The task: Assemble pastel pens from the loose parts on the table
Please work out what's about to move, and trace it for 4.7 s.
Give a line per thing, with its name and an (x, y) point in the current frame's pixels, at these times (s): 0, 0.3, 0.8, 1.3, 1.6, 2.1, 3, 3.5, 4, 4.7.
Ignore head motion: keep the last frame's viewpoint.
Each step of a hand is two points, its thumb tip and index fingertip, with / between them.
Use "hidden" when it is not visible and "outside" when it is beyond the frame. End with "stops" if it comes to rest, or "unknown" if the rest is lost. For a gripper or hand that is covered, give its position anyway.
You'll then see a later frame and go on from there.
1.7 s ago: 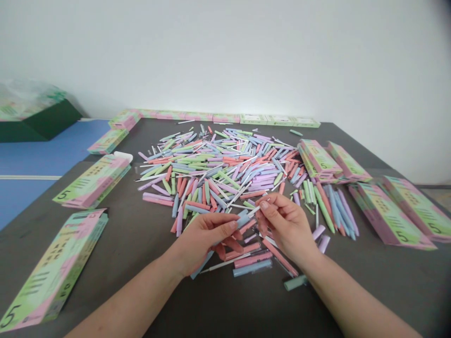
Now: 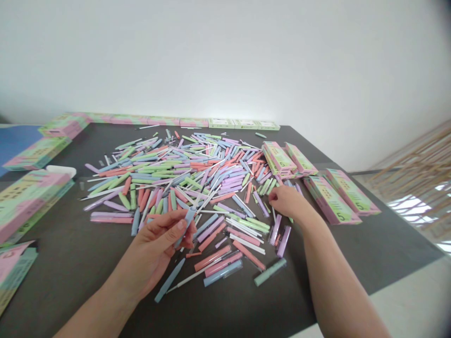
blue pen upper barrel: (186, 223) (185, 223) (184, 223) (182, 222) (182, 220) (184, 219) (194, 228) (201, 230) (202, 232) (202, 235)
white ink refill: (199, 201) (198, 201) (196, 201) (194, 199) (194, 199) (197, 201) (211, 215) (216, 219) (218, 220) (219, 224)
small metal spring: hidden hidden hidden hidden hidden hidden (244, 204) (235, 204) (233, 207) (226, 217)
left hand: (191, 226)/(189, 215) (188, 227)/(189, 215) (188, 225)/(188, 215) (186, 223)/(187, 214) (186, 223)/(187, 213) (188, 223)/(189, 215) (197, 233)/(199, 223) (202, 237)/(205, 227) (203, 238)/(207, 229) (206, 239)/(209, 231)
right hand: (275, 202)/(270, 204) (269, 197)/(263, 194) (256, 193)/(253, 192) (258, 195)/(250, 197) (244, 208)/(241, 211) (243, 208)/(241, 212) (244, 207)/(243, 209) (243, 202)/(241, 196) (244, 206)/(244, 197) (233, 220)/(230, 207)

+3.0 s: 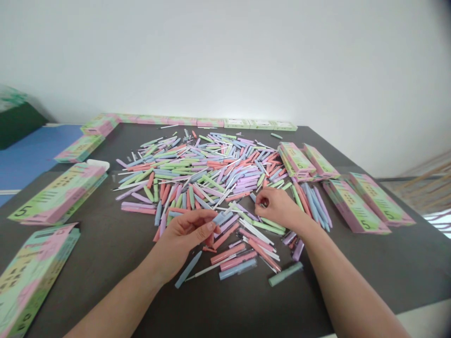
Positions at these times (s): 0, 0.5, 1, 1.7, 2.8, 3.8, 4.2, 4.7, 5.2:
blue pen upper barrel: (214, 222) (220, 224) (221, 226) (221, 229) (219, 225) (199, 207) (192, 201) (188, 199) (189, 199)
white ink refill: (229, 210) (234, 215) (236, 216) (237, 220) (235, 217) (209, 192) hidden hidden hidden
blue tapered pen lower barrel: (188, 269) (188, 269) (188, 269) (188, 269) (188, 269) (188, 269) (188, 269) (182, 278) (183, 263)
small metal spring: (259, 204) (255, 201) (254, 204) (245, 213) (243, 212) hidden hidden hidden hidden
left hand: (217, 226)/(217, 217) (221, 230)/(224, 222) (222, 232)/(226, 224) (225, 233)/(228, 225) (223, 228)/(225, 222) (204, 210)/(203, 202) (197, 206)/(195, 196) (193, 204)/(191, 194) (193, 204)/(192, 194)
right hand: (259, 207)/(258, 208) (264, 200)/(261, 193) (264, 204)/(266, 194) (252, 217)/(251, 204) (251, 213)/(248, 200) (245, 210)/(233, 209) (239, 214)/(229, 214) (197, 268)/(190, 272) (195, 260)/(194, 257)

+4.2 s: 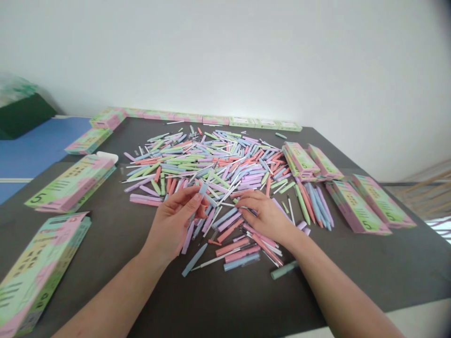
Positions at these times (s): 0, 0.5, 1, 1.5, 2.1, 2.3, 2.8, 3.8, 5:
blue pen upper barrel: (201, 194) (197, 192) (198, 192) (210, 204) (218, 210) (219, 212) (218, 216) (219, 216) (222, 218)
white ink refill: hidden hidden hidden (225, 194) (233, 203) (235, 205) hidden hidden hidden
blue tapered pen lower barrel: (195, 259) (189, 267) (190, 254) (262, 182) (271, 188) (268, 192) (252, 204) (249, 206) (251, 210)
left hand: (206, 198)/(203, 190) (202, 196)/(199, 187) (202, 196)/(200, 188) (211, 206)/(213, 197) (219, 216)/(222, 208) (220, 218)/(223, 209) (221, 219)/(227, 212) (221, 220)/(229, 212) (220, 220)/(227, 218)
right hand: (243, 209)/(234, 210) (203, 258)/(196, 262) (201, 251)/(199, 248) (268, 187)/(265, 179) (275, 192)/(273, 183) (270, 194)/(267, 188) (252, 208)/(250, 202) (246, 210)/(247, 208) (248, 215)/(246, 209)

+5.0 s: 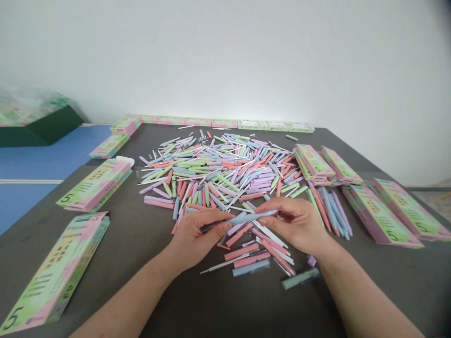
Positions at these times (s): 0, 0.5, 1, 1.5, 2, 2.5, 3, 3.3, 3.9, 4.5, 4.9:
right hand: (258, 220)/(256, 214) (262, 220)/(259, 214) (262, 220)/(260, 213) (258, 221)/(257, 216) (255, 224)/(252, 209) (254, 218)/(255, 223) (263, 220)/(257, 208) (259, 216)/(256, 214) (257, 218)/(256, 215) (257, 215)/(259, 223) (257, 212)/(266, 231)

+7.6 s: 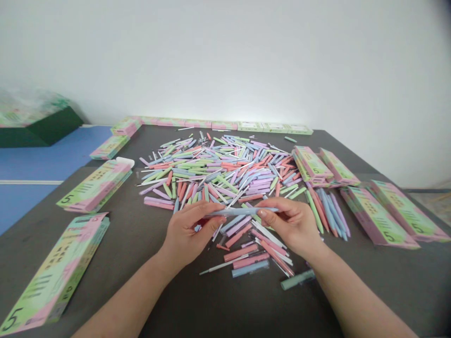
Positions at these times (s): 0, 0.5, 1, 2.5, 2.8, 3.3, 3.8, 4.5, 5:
blue pen upper barrel: (223, 212) (222, 210) (219, 209) (295, 170) (328, 196) hidden hidden hidden hidden
blue tapered pen lower barrel: (259, 210) (258, 211) (254, 212) (307, 184) (339, 204) hidden hidden hidden hidden
purple pen upper barrel: hidden hidden hidden (292, 217) (292, 217) (292, 217) (292, 217) (288, 212) (268, 222)
left hand: (221, 217)/(224, 208) (220, 212)/(222, 209) (218, 208)/(215, 200) (210, 200)/(205, 188) (210, 201)/(207, 191) (211, 206)/(210, 197) (211, 207)/(212, 199) (208, 207)/(213, 203) (235, 227)/(238, 202)
right hand: (259, 212)/(255, 210) (257, 213)/(254, 209) (252, 215)/(248, 215) (309, 187)/(304, 195) (341, 203)/(336, 209) (324, 216)/(327, 219) (316, 211)/(318, 211) (292, 217)/(291, 217) (270, 221)/(265, 226)

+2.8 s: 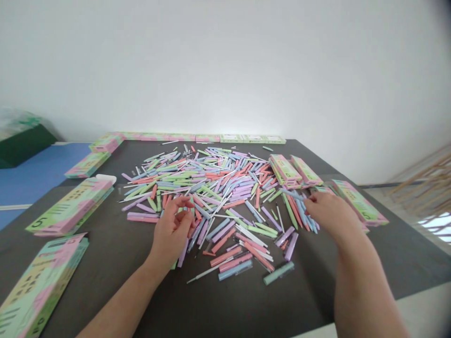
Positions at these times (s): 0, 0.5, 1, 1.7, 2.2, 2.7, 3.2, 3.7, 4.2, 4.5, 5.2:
purple pen upper barrel: (272, 219) (272, 219) (272, 219) (268, 214) (247, 224) (209, 219) (186, 208) stops
left hand: (194, 211)/(191, 202) (195, 215)/(195, 207) (195, 216)/(196, 209) (193, 216)/(198, 212) (218, 231)/(220, 209) (201, 214)/(202, 218) (179, 205)/(180, 209) stops
right hand: (308, 201)/(306, 207) (298, 215)/(301, 217) (291, 211)/(294, 211) (272, 218)/(271, 219) (248, 223)/(245, 228) (235, 222)/(229, 221) (254, 190)/(246, 189) (243, 201)/(239, 200) (249, 194)/(247, 192) (255, 193)/(251, 190) (249, 189)/(244, 189)

